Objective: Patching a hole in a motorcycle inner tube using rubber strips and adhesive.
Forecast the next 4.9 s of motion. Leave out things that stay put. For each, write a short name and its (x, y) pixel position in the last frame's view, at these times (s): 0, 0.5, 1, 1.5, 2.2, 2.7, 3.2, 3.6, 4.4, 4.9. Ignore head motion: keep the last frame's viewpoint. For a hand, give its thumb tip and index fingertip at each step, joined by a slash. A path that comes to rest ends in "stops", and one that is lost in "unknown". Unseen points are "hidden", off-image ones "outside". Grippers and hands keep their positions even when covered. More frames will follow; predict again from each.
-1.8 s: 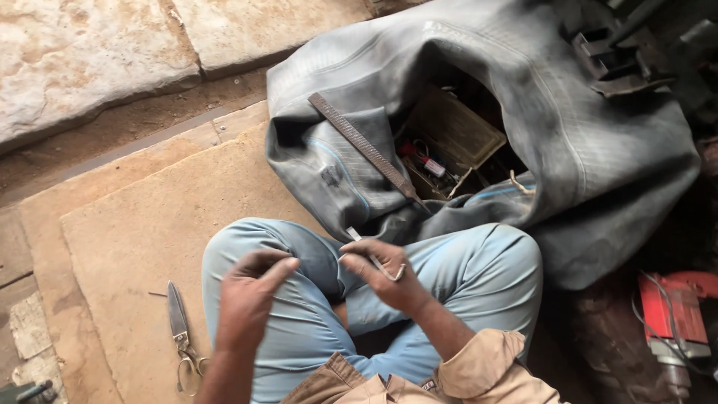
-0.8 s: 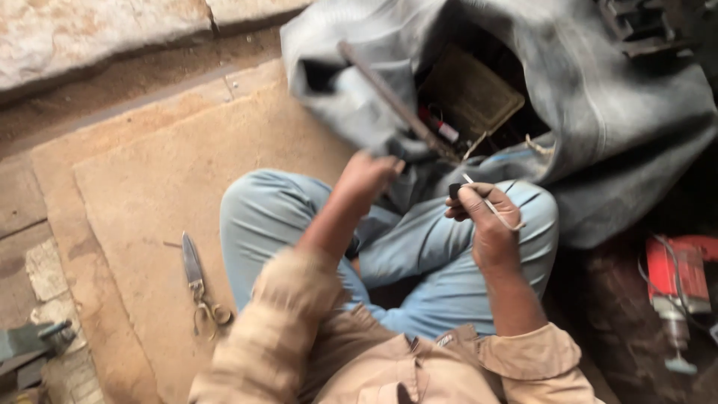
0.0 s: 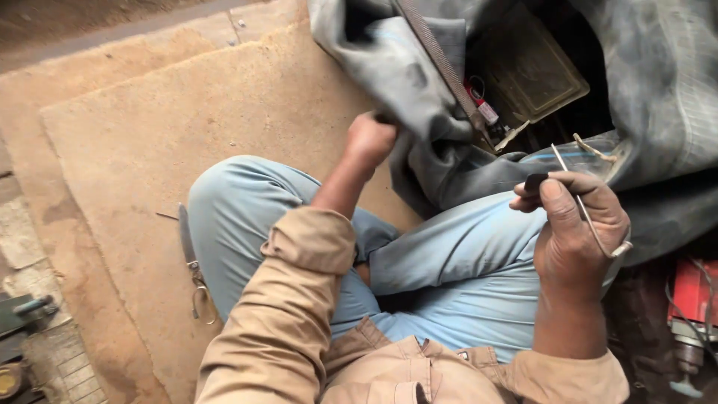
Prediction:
gray rubber inner tube: (628, 79) (598, 85) (608, 83) (641, 66) (628, 74) (614, 49) (414, 45) (407, 57) (409, 78) (410, 60)
bent metal rod: (583, 210) (574, 175) (586, 174) (601, 160) (612, 126) (581, 93) (576, 90) (569, 93) (555, 97) (552, 100)
black rubber patch: (535, 183) (541, 148) (555, 145) (565, 139) (568, 106) (539, 79) (538, 82) (529, 84) (516, 85) (513, 84)
long metal rasp file: (440, 62) (443, 55) (447, 47) (451, 39) (451, 39) (453, 44) (425, 61) (430, 60) (452, 58) (452, 58)
left hand: (404, 132)/(401, 125) (438, 114)/(438, 129) (436, 140)/(430, 148) (395, 209)/(390, 213) (440, 178)/(437, 176) (449, 189)/(437, 159) (371, 110)/(368, 123) (394, 157)/(369, 115) (448, 203)/(413, 181) (437, 131)/(447, 98)
right hand: (554, 186)/(547, 185) (554, 153)/(552, 153) (567, 154)/(565, 157) (581, 141)/(577, 140) (585, 108)/(578, 111) (555, 77)/(549, 81) (554, 78)/(546, 85) (544, 82)/(536, 85) (528, 83)/(523, 87) (527, 84)/(522, 82)

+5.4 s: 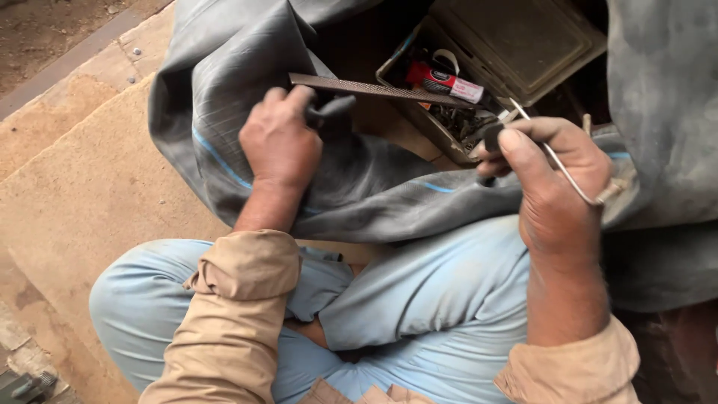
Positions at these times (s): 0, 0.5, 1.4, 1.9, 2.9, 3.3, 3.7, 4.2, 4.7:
gray rubber inner tube: (337, 157) (338, 131) (332, 135) (282, 120) (307, 125) outside stops
bent metal rod: (558, 160) (558, 149) (567, 162) (567, 160) (543, 150) (545, 155) (510, 203) (445, 264) (386, 202)
black rubber patch: (492, 138) (495, 131) (500, 136) (501, 134) (476, 126) (476, 139) (433, 188) (371, 253) (326, 194)
long metal rasp file: (381, 91) (381, 83) (402, 113) stops
left hand: (304, 117)/(310, 101) (290, 106)/(288, 87) (395, 169)/(400, 149) (327, 110)/(330, 112) (375, 143)/(367, 138) (191, 213)/(190, 212) (199, 196)/(211, 189) (242, 286)/(258, 275) (227, 273)/(237, 265)
right hand: (512, 137)/(508, 130) (515, 132)/(509, 132) (521, 135)/(509, 132) (520, 134)/(512, 132) (496, 125)/(486, 125) (494, 132)/(489, 131) (455, 182)/(452, 177) (399, 243)/(393, 236) (343, 185)/(334, 185)

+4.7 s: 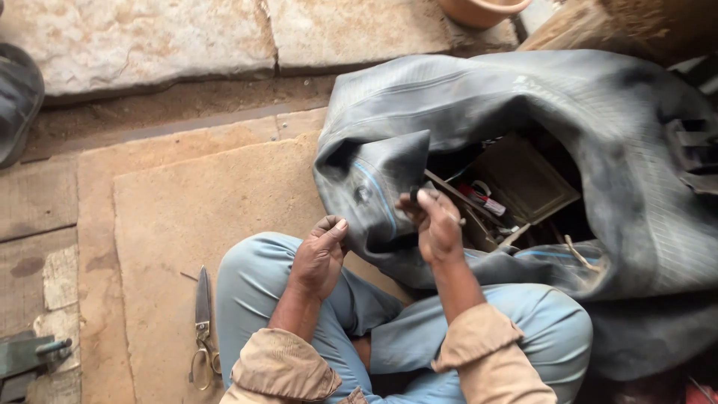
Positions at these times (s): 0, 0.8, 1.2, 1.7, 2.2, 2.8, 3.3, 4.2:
gray rubber inner tube: (516, 101) (516, 101) (516, 101) (516, 101) (516, 101) (516, 101) (472, 75) (424, 88)
bent metal rod: (447, 210) (409, 241) (314, 289) (369, 262) (410, 239) (453, 217) (437, 168) (413, 185)
black rubber patch: (415, 195) (381, 242) (289, 292) (281, 305) (272, 319) stops
tiny rubber plug piece: hidden hidden hidden (310, 250) (374, 246) (416, 222) (403, 176) (382, 189)
left hand: (342, 223)/(348, 221) (316, 169)/(326, 165) (248, 187)/(252, 187) (297, 244)/(305, 251) (358, 244)/(370, 252) (347, 206)/(307, 195) (373, 210)/(378, 207) (381, 209)/(385, 200)
right hand: (424, 195)/(416, 194) (390, 238)/(385, 239) (292, 292)/(291, 286) (344, 261)/(337, 249) (383, 253)/(383, 232) (428, 219)/(431, 206) (412, 170)/(417, 160) (388, 193)/(395, 179)

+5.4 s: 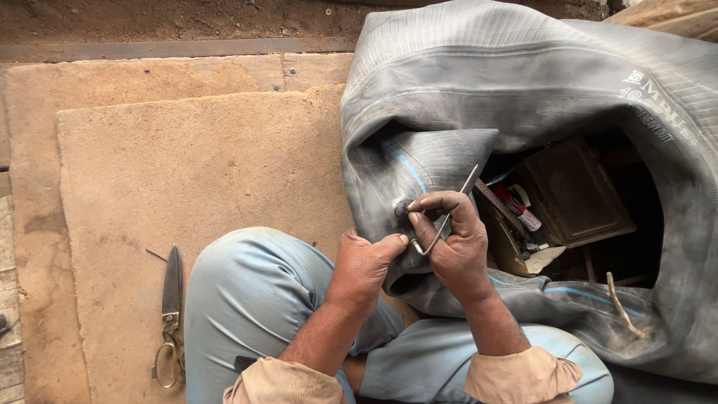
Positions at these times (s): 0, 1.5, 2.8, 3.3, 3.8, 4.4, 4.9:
bent metal rod: (447, 217) (460, 232) (458, 232) (460, 228) stops
right hand: (412, 217)/(421, 206) (429, 225)/(419, 218) (428, 226)/(418, 220) (432, 224)/(422, 218) stops

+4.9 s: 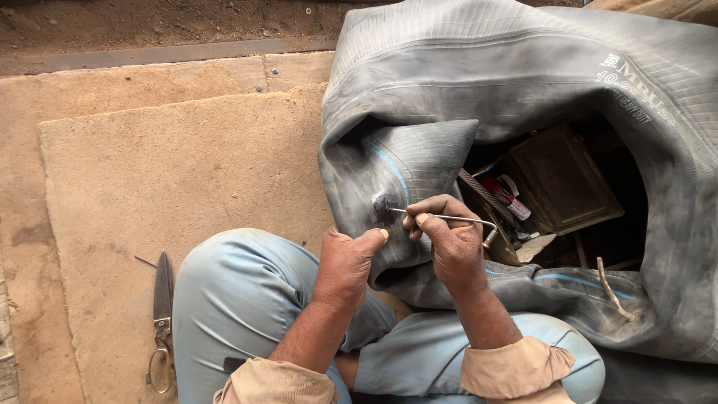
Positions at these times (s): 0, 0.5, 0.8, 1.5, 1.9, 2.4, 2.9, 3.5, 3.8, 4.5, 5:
gray rubber inner tube: (522, 90) (521, 90) (519, 90) (551, 86) (547, 85) (538, 83) (536, 83) (538, 81) (552, 83) (541, 80) (541, 81)
bent metal rod: (449, 218) (446, 219) (447, 216) (442, 215) (454, 206) (452, 205) (442, 202) stops
right hand: (422, 215)/(412, 211) (419, 216)/(409, 213) (423, 215)/(413, 210) (420, 215)/(408, 210) (428, 207)/(417, 197) (440, 205)/(424, 201) (429, 204)/(413, 201) stops

